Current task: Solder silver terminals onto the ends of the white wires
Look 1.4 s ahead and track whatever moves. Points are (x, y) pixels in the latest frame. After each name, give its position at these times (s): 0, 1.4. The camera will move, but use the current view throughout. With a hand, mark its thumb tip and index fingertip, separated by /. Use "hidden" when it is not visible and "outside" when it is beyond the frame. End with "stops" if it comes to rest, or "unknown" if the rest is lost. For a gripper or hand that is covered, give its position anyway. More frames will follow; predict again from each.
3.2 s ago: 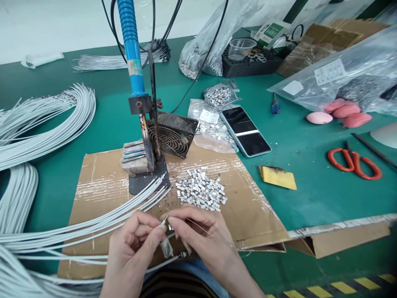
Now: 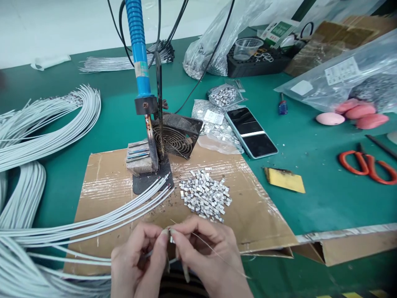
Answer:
small silver terminal: (172, 239) (185, 213)
thin solder wire: (210, 247) (221, 223)
right hand: (171, 231)/(168, 241) (184, 208)/(184, 211)

